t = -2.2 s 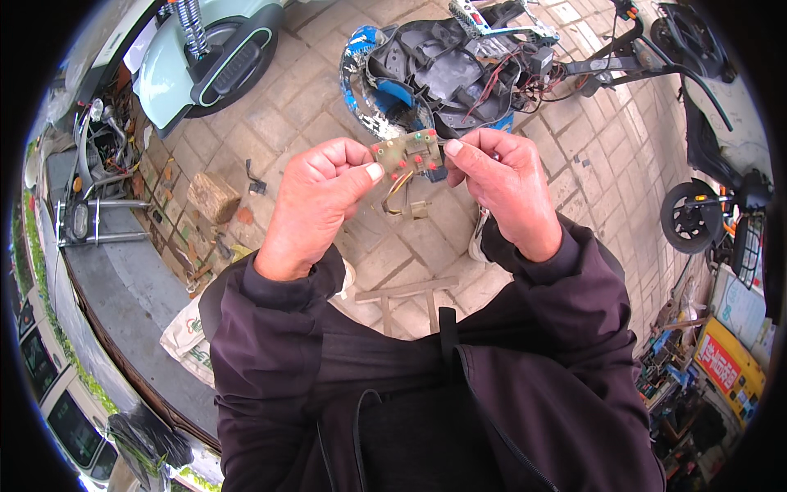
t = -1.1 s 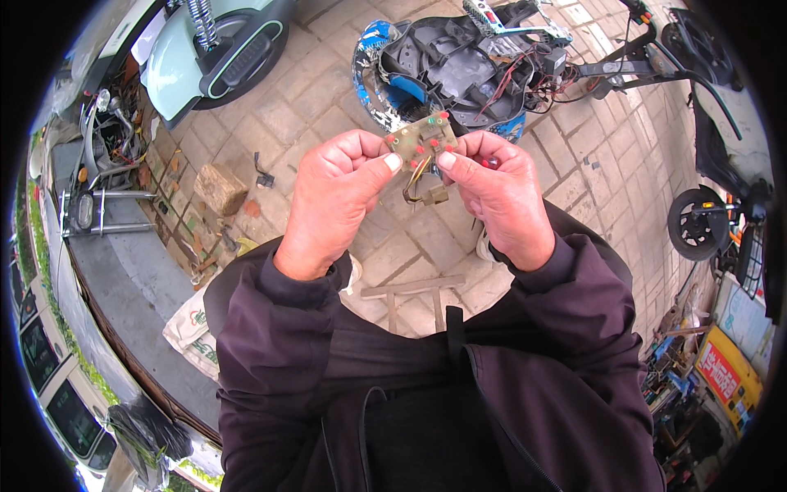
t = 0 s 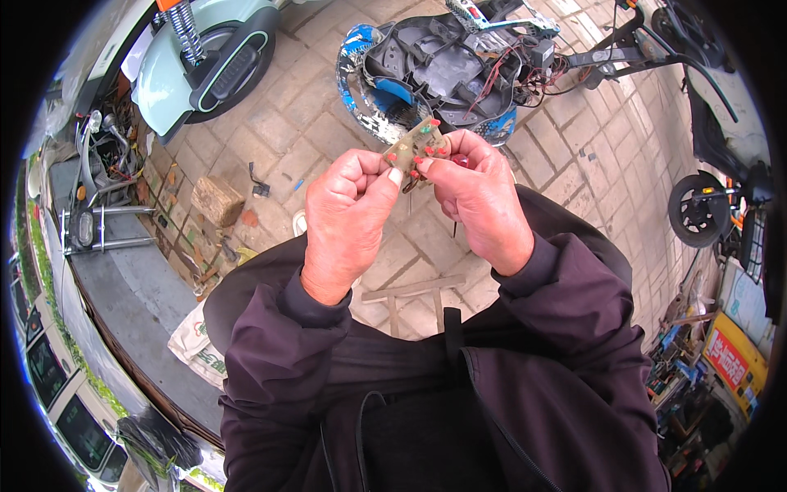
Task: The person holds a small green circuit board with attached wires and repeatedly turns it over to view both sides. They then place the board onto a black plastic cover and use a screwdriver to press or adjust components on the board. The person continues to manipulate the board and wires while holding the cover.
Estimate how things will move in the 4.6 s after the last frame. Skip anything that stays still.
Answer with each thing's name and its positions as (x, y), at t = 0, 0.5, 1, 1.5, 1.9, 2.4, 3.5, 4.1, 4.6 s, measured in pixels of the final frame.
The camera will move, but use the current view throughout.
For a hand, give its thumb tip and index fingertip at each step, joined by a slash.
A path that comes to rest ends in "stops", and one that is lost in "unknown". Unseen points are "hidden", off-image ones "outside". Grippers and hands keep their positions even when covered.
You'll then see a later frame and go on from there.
small green circuit board with wires: (416, 148) (417, 150) (407, 140) (413, 144) (408, 142) (406, 141) (401, 145) (398, 138) (418, 154)
red-handled screwdriver: (461, 164) (460, 163) (479, 162) hidden hidden hidden (481, 166) (505, 146) (502, 141)
left hand: (397, 175)/(397, 166) (397, 175)/(398, 165) (382, 164)/(381, 162) (388, 167)/(388, 168) (377, 158)/(380, 162) (379, 158)/(379, 160) (373, 163)/(374, 167) (368, 159)/(370, 167) (388, 168)/(389, 173)
right hand: (424, 159)/(433, 158) (423, 160)/(432, 156) (448, 153)/(437, 154) (460, 135)/(450, 144) (458, 140)/(446, 148) (444, 148)/(437, 156) (441, 153)/(445, 143) (463, 119)/(455, 123) (462, 128)/(446, 127)

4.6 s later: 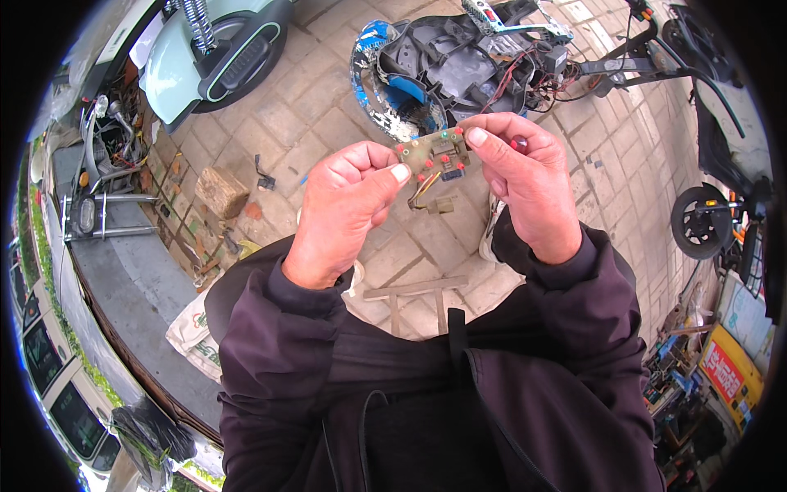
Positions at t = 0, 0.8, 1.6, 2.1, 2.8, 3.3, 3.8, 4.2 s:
small green circuit board with wires: (433, 154) (428, 192) (436, 213) (437, 220) (418, 199) (415, 160) stops
red-handled screwdriver: (518, 145) (498, 166) (485, 179) (487, 178) (491, 178) (487, 167) hidden hidden
left hand: (403, 166)/(403, 171) (393, 184)/(396, 180) (410, 205)/(413, 201) (409, 204)/(409, 202) (389, 183)/(390, 182) (381, 155)/(381, 158) (394, 159)/(393, 162) (390, 157)/(389, 159)
right hand: (478, 129)/(461, 128) (459, 175)/(459, 185) (436, 184)/(461, 211) (439, 188)/(461, 216) (458, 193)/(455, 199) (445, 173)/(443, 177) (439, 164)/(445, 179) (439, 163)/(439, 175)

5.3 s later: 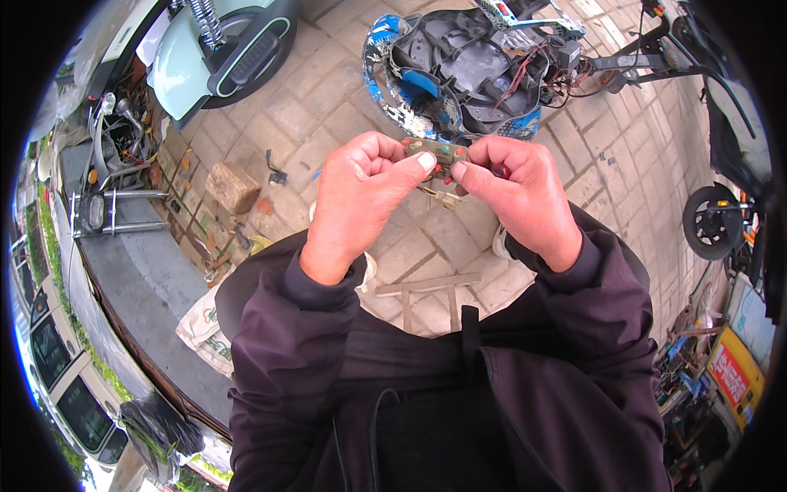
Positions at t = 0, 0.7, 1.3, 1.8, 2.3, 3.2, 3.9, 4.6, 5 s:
red-handled screwdriver: hidden (496, 177) (509, 160) (507, 157) (509, 157) (513, 157) (508, 161) stops
right hand: (460, 170)/(464, 179) (459, 177)/(463, 184) (469, 158)/(462, 165) (469, 153)/(459, 155) (470, 152)/(462, 158) (471, 151)/(470, 162) (467, 158)/(464, 167) stops

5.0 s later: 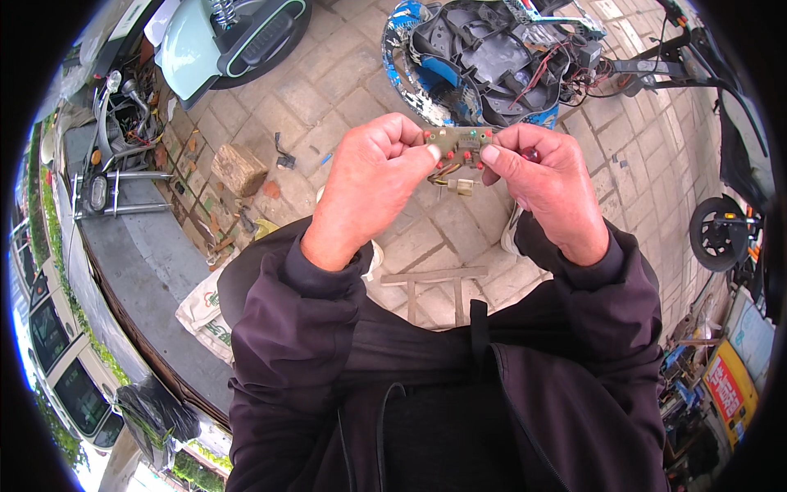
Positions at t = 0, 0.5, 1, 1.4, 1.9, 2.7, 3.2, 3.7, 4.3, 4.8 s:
small green circuit board with wires: (459, 144) (458, 144) (460, 142) (458, 143) (466, 143) (494, 231) (467, 154) (459, 146) (459, 148) (462, 154)
red-handled screwdriver: (530, 156) (530, 155) (530, 152) (531, 151) (546, 156) (586, 220) (545, 167) (545, 164) (541, 159) (550, 156)
left hand: (436, 151)/(433, 151) (438, 148)/(437, 148) (424, 154)/(429, 153) (426, 155)/(430, 152) (428, 158)/(429, 153) (442, 231)/(438, 212) (430, 161)/(429, 159) (428, 152)/(428, 150) (427, 155)/(427, 155) (427, 158)/(429, 151)
right hand: (489, 153)/(483, 158) (489, 149)/(484, 159) (490, 145)/(484, 155) (489, 146)/(485, 155) (500, 148)/(498, 161) (525, 239)/(529, 231) (503, 152)/(498, 164) (504, 156)/(490, 159) (498, 151)/(492, 152) (511, 137)/(501, 153)

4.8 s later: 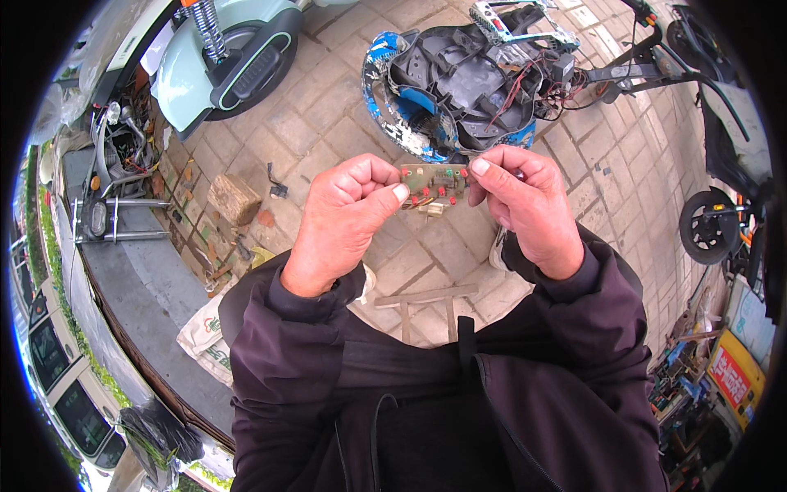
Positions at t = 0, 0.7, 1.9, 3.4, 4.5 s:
small green circuit board with wires: (434, 183) (442, 199) (446, 235) (437, 175) (269, 142)
red-handled screwdriver: (516, 177) (509, 176) (499, 201) (507, 187) hidden
left hand: (403, 189)/(405, 182) (408, 208)/(410, 204) (421, 231)/(422, 228) (401, 176)/(403, 182) (255, 169)/(259, 173)
right hand: (479, 164)/(471, 179) (468, 177)/(474, 195) (463, 221)/(476, 223) (462, 204)/(462, 161) (480, 149)/(473, 124)

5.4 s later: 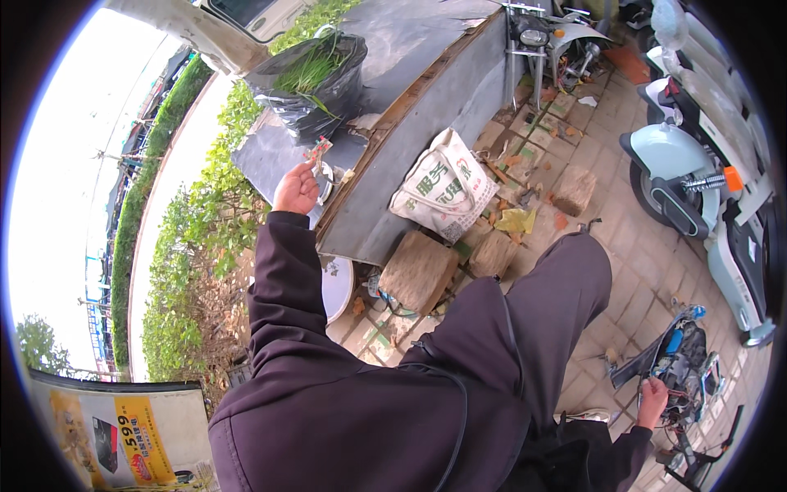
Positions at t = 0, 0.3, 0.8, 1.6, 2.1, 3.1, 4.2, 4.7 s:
small green circuit board with wires: (318, 151) (458, 142) (669, 310) (657, 361) (671, 360) (655, 379) (653, 373) (652, 373)
red-handled screwdriver: (641, 394) (647, 381) (675, 366) (665, 386) hidden hidden hidden hidden
flat gray plastic cover plate: (307, 191) (307, 191) (307, 191) (307, 191) (307, 191) (307, 191) (304, 186) (294, 177)
left hand: (309, 161)/(304, 168) (436, 153)/(435, 156) (650, 299)/(648, 301) (646, 351)/(645, 354) (566, 216)/(567, 224) (320, 211)/(326, 220) (296, 195)/(296, 201) (283, 193)/(284, 202)
right hand: (648, 381)/(651, 379) (653, 371)/(650, 384) (656, 356)/(680, 329) (650, 375)/(670, 357) (665, 369)/(677, 356) (674, 368)/(676, 357) (666, 365)/(666, 358) (665, 365)/(665, 359)

